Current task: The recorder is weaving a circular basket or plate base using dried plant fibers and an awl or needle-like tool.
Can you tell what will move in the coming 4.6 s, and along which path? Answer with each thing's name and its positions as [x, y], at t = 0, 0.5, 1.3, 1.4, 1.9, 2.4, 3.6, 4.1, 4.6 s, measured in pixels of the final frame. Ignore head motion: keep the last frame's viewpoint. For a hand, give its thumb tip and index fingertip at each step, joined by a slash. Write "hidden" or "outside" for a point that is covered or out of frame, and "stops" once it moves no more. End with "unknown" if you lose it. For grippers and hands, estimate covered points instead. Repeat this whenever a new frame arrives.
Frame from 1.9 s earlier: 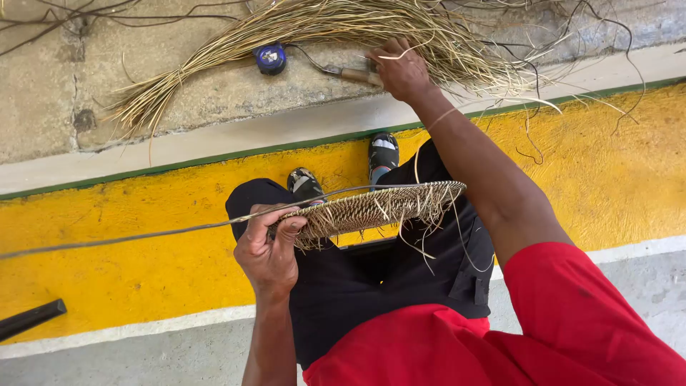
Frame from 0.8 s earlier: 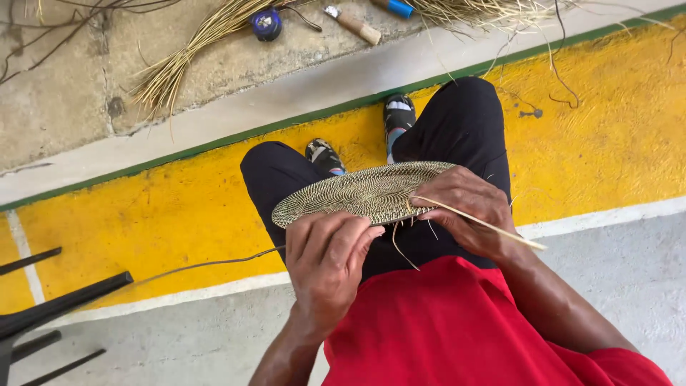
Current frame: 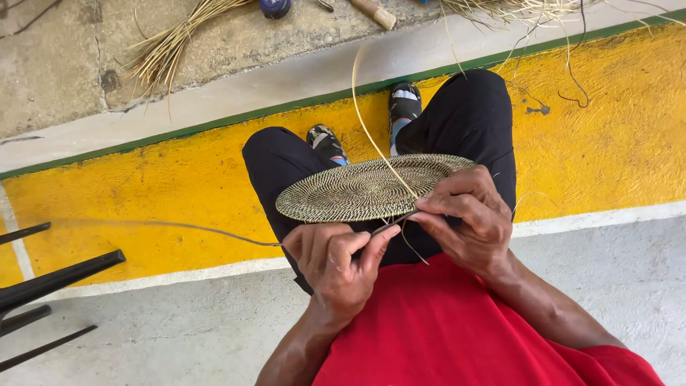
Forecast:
round woven basket base: [377, 189] [363, 188] [364, 169] [362, 169] [365, 170] [380, 175] [377, 177] [370, 184] [371, 187]
pale weaving fiber strand: [367, 131] [396, 136] [410, 99] [470, 61] [452, 92] [415, 204] [401, 101] [611, 111] [474, 131]
left hand: [399, 236]/[365, 241] [386, 201]/[388, 187] [361, 142]/[393, 109] [360, 143]/[390, 107] [361, 148]/[390, 107] [374, 165]/[374, 157] [381, 159]/[386, 146] [374, 160]/[395, 136] [376, 159]/[397, 137]
right hand: [407, 217]/[423, 204] [403, 168]/[394, 152] [425, 149]/[436, 128] [415, 144]/[424, 144] [406, 144]/[405, 139] [399, 156]/[389, 149] outside/[388, 5] [621, 118]/[594, 144] [414, 165]/[419, 166]

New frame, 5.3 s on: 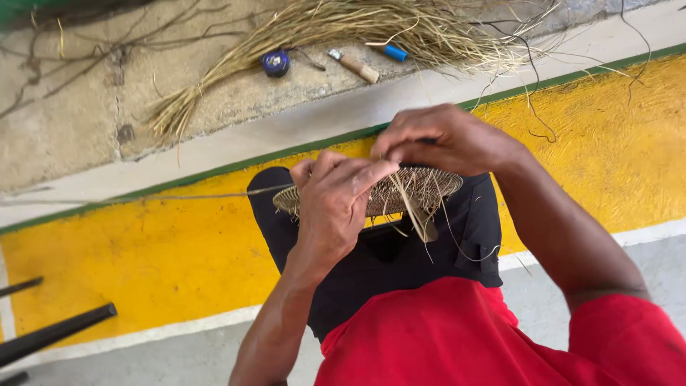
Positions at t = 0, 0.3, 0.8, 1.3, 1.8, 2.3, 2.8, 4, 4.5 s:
pale weaving fiber strand: [411, 209] [384, 134] [378, 142] [393, 133] [435, 146] [423, 165] [404, 210] [364, 122] [397, 89]
left hand: [373, 184]/[392, 163] [374, 184]/[392, 166] [381, 176]/[393, 163] [370, 170]/[385, 155] [361, 179]/[383, 151] [367, 177]/[386, 155] [369, 186]/[391, 164] [374, 175]/[386, 161] [367, 172]/[380, 151]
right hand: [397, 148]/[380, 135] [402, 85]/[395, 87] [369, 90]/[398, 108] outside/[412, 3] [405, 179]/[405, 172] [394, 177]/[392, 170] [407, 153]/[398, 146] [340, 52]/[358, 57] [405, 166]/[418, 142]

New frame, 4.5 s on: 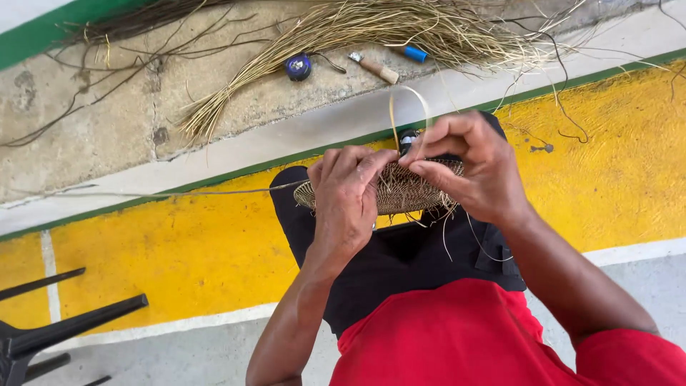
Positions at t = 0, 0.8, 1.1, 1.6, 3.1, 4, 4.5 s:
pale weaving fiber strand: [409, 91] [436, 157] [435, 182] [426, 219] [397, 131] [445, 154] [449, 151]
left hand: [381, 172]/[394, 152] [382, 178]/[394, 154] [385, 182]/[397, 162] [388, 200]/[403, 182] [377, 184]/[388, 168] [382, 189]/[393, 160] [385, 193]/[394, 164]
right hand: [417, 166]/[431, 143] [406, 183]/[407, 171] [409, 192]/[405, 178] [384, 150]/[380, 147] [395, 60]/[385, 71] [413, 187]/[409, 177] [423, 192]/[419, 186]

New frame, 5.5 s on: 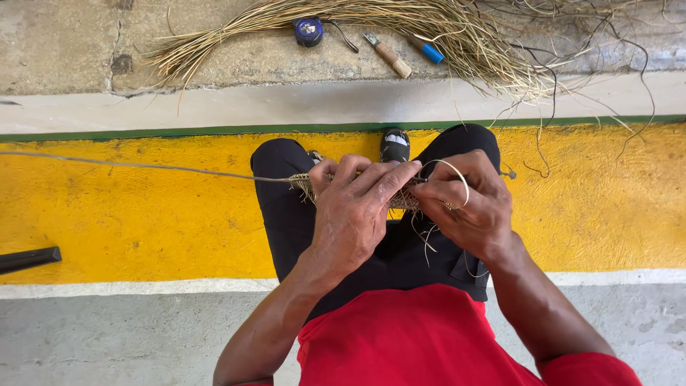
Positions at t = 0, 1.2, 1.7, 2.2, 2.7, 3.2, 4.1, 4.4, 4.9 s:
round woven basket base: [390, 193] [401, 184] [386, 186] [383, 191] [390, 190] [393, 190] [397, 206] [385, 206] [391, 212]
pale weaving fiber strand: [459, 174] [391, 127] [440, 118] [446, 148] [433, 186] [402, 143] [427, 146] [456, 193] [443, 181]
left hand: [395, 190]/[417, 159] [387, 179]/[404, 160] [383, 175]/[405, 145] [387, 174]/[402, 145] [390, 184]/[413, 157] [390, 180]/[398, 163] [359, 222]/[363, 207] [370, 251]/[383, 225] [362, 256]/[360, 237]
right hand: [417, 194]/[423, 186] [384, 50]/[410, 75] [450, 199]/[452, 174] [413, 185]/[418, 176] [426, 160]/[419, 148] [417, 128]/[405, 106] [424, 223]/[433, 211] [421, 248]/[438, 223] [433, 246]/[420, 232]

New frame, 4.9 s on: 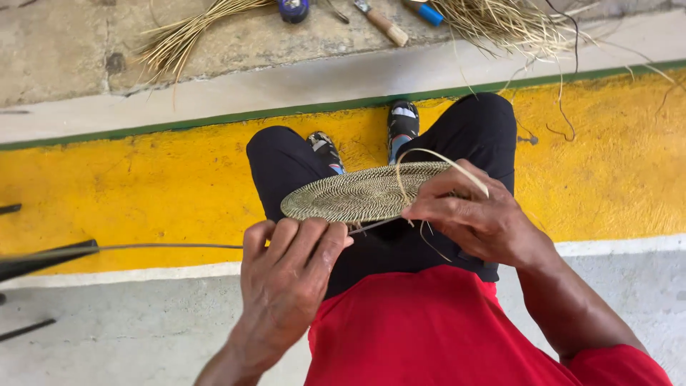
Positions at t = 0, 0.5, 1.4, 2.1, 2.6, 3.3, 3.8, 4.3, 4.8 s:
round woven basket base: [377, 193] [370, 198] [377, 196] [392, 173] [387, 171] [390, 170] [389, 176] [389, 164] [387, 159]
pale weaving fiber strand: [434, 153] [439, 160] [450, 101] [440, 126] [456, 124] [448, 147] [434, 171] [402, 96] [383, 41]
left hand: [348, 243]/[344, 224] [337, 241]/[337, 225] [392, 202]/[404, 181] [399, 161]/[413, 136] [398, 150]/[417, 121] [397, 158]/[420, 128] [385, 176]/[422, 142] [398, 150]/[401, 132] [399, 131]/[401, 125]
right hand: [428, 224]/[411, 212] [435, 229]/[404, 221] [434, 192]/[434, 160] [456, 136]/[449, 151] [436, 161]/[444, 155] [433, 153]/[443, 130] [419, 128]/[408, 129] [435, 35]/[434, 35] [402, 51]/[424, 69]

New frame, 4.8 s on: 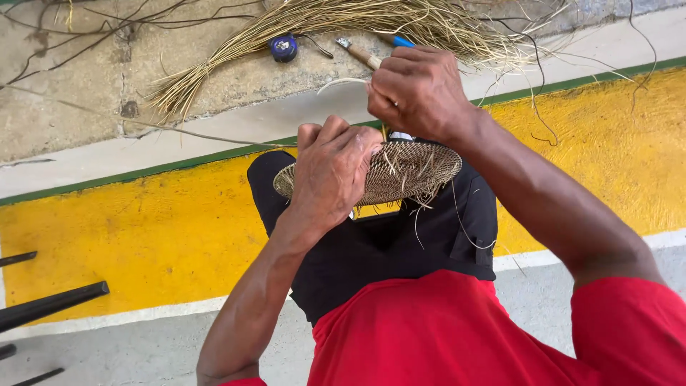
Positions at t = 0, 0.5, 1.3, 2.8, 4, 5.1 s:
pale weaving fiber strand: [359, 81] [414, 119] [412, 140] [377, 121] [397, 115] [395, 153]
left hand: [378, 150]/[379, 144] [370, 154]/[383, 130] [375, 153]/[386, 131] [377, 146]/[379, 134] [367, 146]/[380, 122] [371, 155]/[386, 136]
right hand: [375, 87]/[395, 100] [406, 160]/[411, 141] [395, 156]/[389, 147] [364, 95]/[368, 90] [407, 149]/[415, 131] [412, 130]/[409, 116]

